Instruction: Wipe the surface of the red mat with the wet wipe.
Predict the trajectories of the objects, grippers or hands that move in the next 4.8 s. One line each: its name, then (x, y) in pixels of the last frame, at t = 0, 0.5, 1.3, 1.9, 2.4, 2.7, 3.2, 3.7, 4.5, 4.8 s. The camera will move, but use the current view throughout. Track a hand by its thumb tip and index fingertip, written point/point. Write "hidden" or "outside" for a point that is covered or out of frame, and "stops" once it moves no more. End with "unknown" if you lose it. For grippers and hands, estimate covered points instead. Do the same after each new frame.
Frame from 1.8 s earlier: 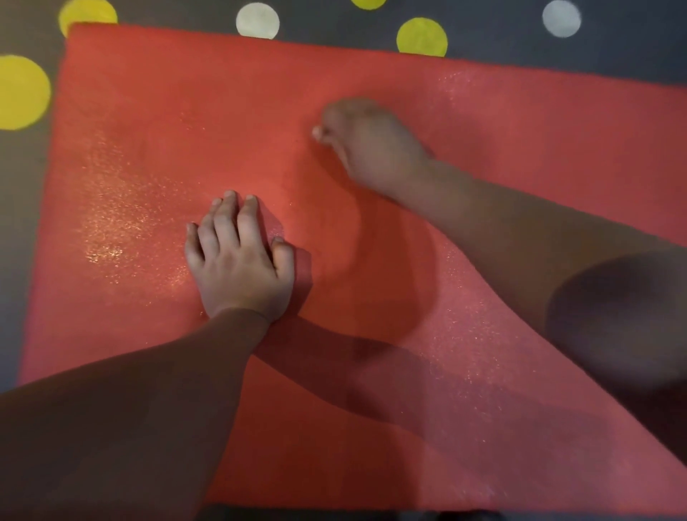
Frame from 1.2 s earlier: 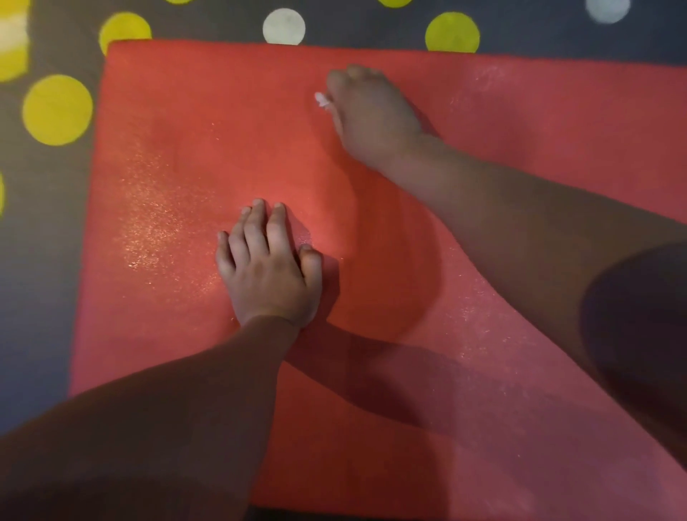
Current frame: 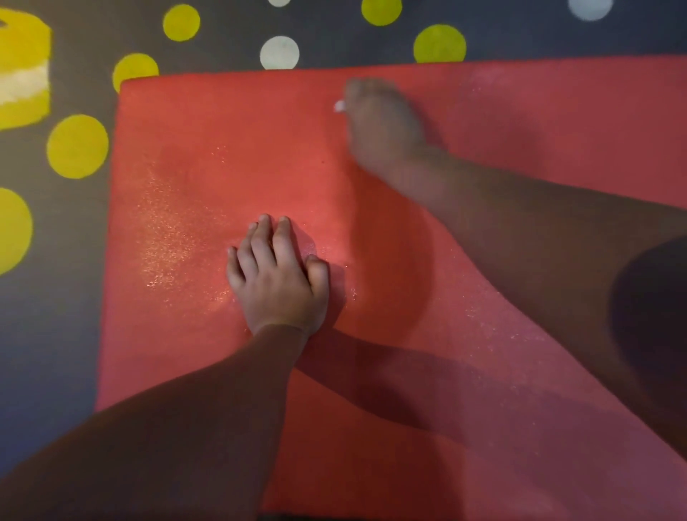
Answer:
crumpled white wet wipe: (340, 106) (345, 193) (333, 366) (336, 359) (314, 431) (322, 413) (302, 369) (281, 319) (267, 408) (265, 407)
left hand: (307, 259)/(277, 222) (298, 262)/(281, 225) (281, 324)/(251, 283) (284, 324)/(252, 283) (283, 332)/(255, 288) (160, 411)/(212, 354) (164, 433)/(165, 376) (187, 425)/(190, 360) (189, 432)/(187, 367) (195, 449)/(185, 380)
right hand: (353, 105)/(354, 102) (352, 196)/(358, 194) (348, 374)/(342, 356) (347, 364)/(349, 352) (337, 444)/(320, 436) (320, 418)/(329, 402) (313, 377)/(312, 370) (292, 331)/(296, 325) (280, 420)/(263, 402) (262, 418)/(274, 399)

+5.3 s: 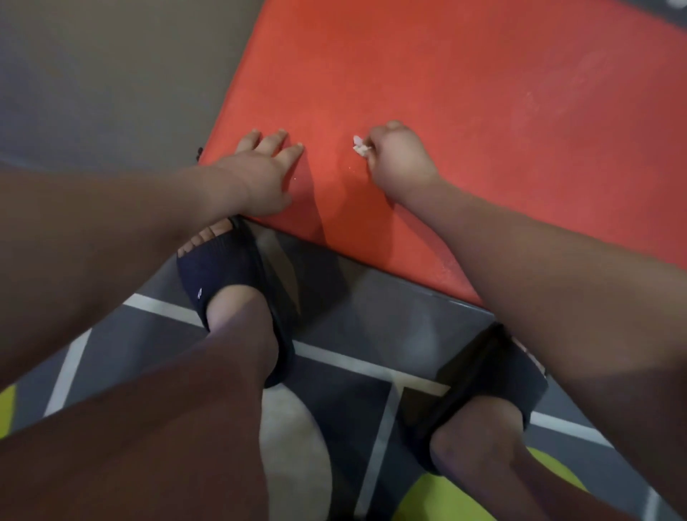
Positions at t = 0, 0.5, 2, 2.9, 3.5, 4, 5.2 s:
crumpled white wet wipe: (362, 146) (344, 172) (403, 195) (429, 257) (424, 208) (385, 115) (390, 41)
left hand: (287, 196)/(295, 140) (286, 203)/(294, 142) (307, 224)/(312, 163) (312, 224)/(310, 163) (308, 213)/(308, 169) (294, 171)/(277, 123) (310, 84)/(306, 57)
right hand: (368, 145)/(375, 153) (351, 172)/(356, 176) (420, 200)/(411, 202) (443, 273)/(433, 262) (438, 210)/(428, 210) (397, 124)/(391, 127) (407, 52)/(394, 49)

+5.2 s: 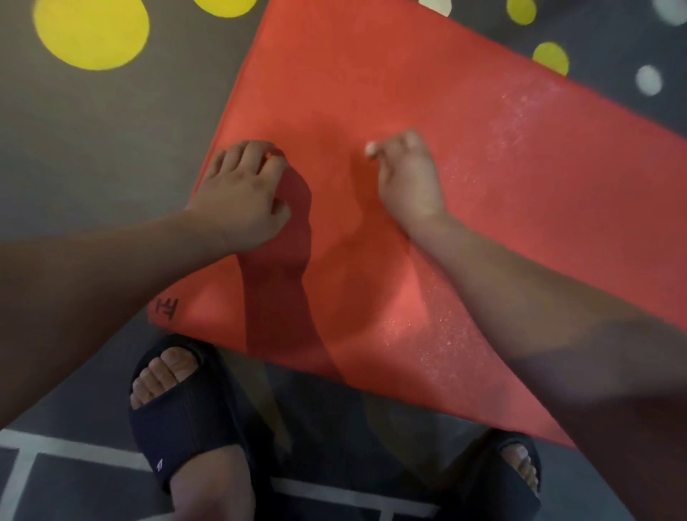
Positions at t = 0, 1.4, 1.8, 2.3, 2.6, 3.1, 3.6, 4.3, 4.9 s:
crumpled white wet wipe: (371, 148) (430, 138) (424, 146) (457, 95) (410, 118) (414, 97) (421, 84) (507, 46) (467, 21)
left hand: (284, 207)/(278, 167) (306, 123)/(306, 83) stops
right hand: (390, 162)/(375, 155) (435, 149)/(438, 153) (433, 154)/(426, 148) (466, 103)/(461, 105) (419, 121)/(415, 125) (426, 103)/(419, 102) (435, 89)/(428, 86) (517, 45)/(518, 49) (478, 18)/(484, 17)

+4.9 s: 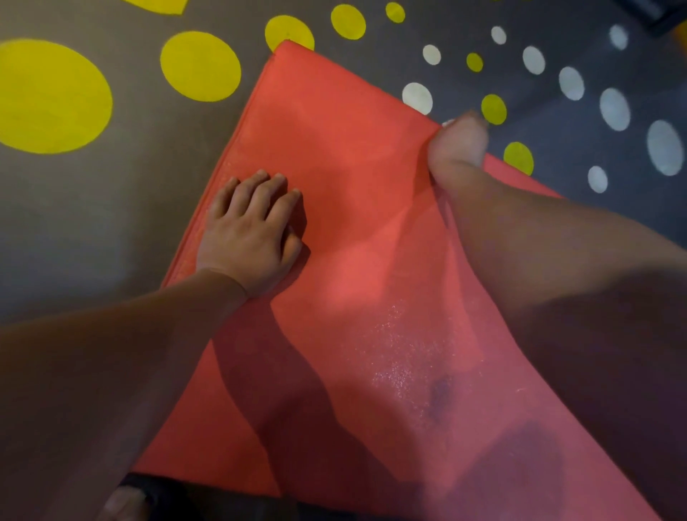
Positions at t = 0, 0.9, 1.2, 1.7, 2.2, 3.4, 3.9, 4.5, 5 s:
crumpled white wet wipe: (448, 124) (330, 149) (390, 137) (396, 109) (341, 65) (268, 77) (293, 65) (271, 141) (333, 72)
left hand: (292, 229)/(288, 186) (290, 232)/(288, 190) (290, 231)/(286, 190) (285, 230)/(282, 195) stops
right hand: (459, 125)/(463, 121) (345, 157)/(337, 156) (401, 143)/(397, 142) (407, 111)/(405, 111) (351, 69)/(342, 61) (284, 79)/(271, 86) (301, 65)/(302, 73) (275, 140)/(272, 140) (345, 73)/(336, 78)

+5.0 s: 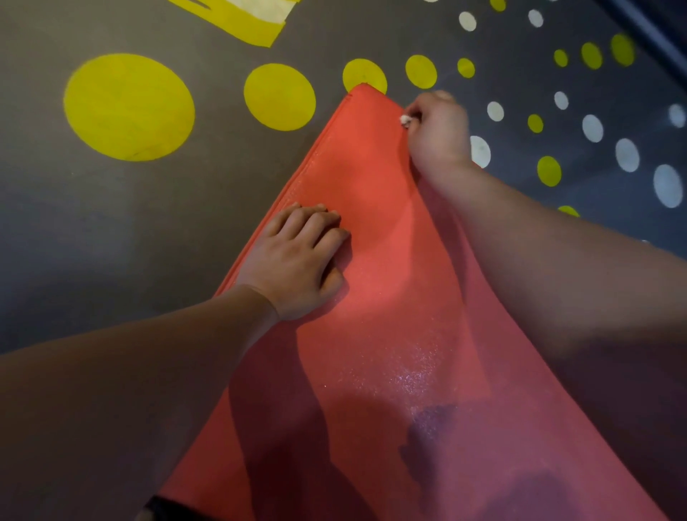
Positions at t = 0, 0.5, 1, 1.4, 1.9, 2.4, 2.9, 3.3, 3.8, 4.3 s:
crumpled white wet wipe: (406, 120) (401, 140) (403, 171) (376, 228) (393, 230) (375, 242) (319, 191) (313, 147) (317, 140) (299, 165)
left hand: (332, 267)/(336, 233) (333, 266)/(335, 231) (334, 266)/(335, 230) (333, 265)/(334, 231) (332, 265)/(335, 231) (315, 275)/(314, 238) (287, 302)/(288, 273) (287, 298)/(289, 274) (285, 296)/(290, 277) (240, 326)/(247, 308)
right hand: (418, 123)/(406, 125) (417, 141)/(402, 144) (419, 172)/(406, 174) (393, 235)/(379, 236) (409, 238)/(397, 236) (387, 255)/(380, 248) (330, 205)/(320, 204) (324, 151)/(322, 155) (329, 140)/(327, 144) (306, 169)/(308, 172)

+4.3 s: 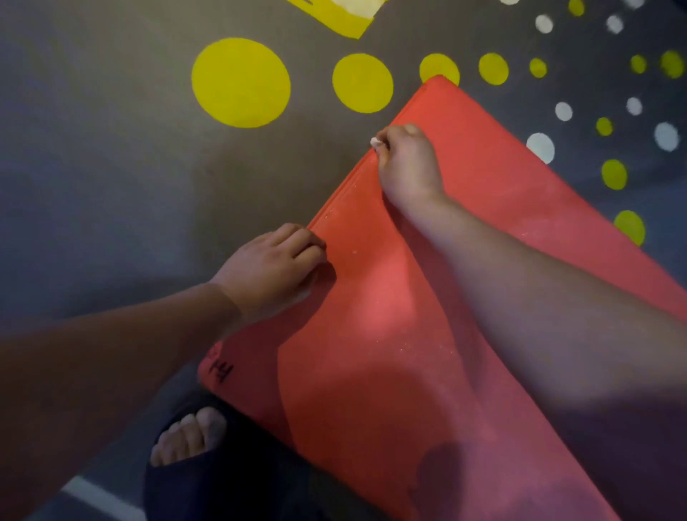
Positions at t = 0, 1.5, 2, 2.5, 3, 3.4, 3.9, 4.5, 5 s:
crumpled white wet wipe: (376, 142) (350, 247) (339, 251) (349, 279) (351, 280) (407, 231) (434, 240) (435, 282) (453, 305)
left hand: (315, 272)/(320, 260) (300, 291)/(287, 285) (310, 289)/(291, 278) (308, 290)/(313, 261) (305, 291)/(313, 261) (322, 298)/(319, 271) (325, 322)/(343, 289) (318, 359)/(336, 314) (316, 377)/(337, 320)
right hand: (382, 145)/(382, 150) (364, 251)/(358, 247) (360, 256)/(351, 251) (363, 295)/(356, 290) (363, 293)/(353, 290) (421, 243)/(414, 245) (448, 255)/(440, 252) (448, 300)/(438, 293) (467, 322)/(459, 308)

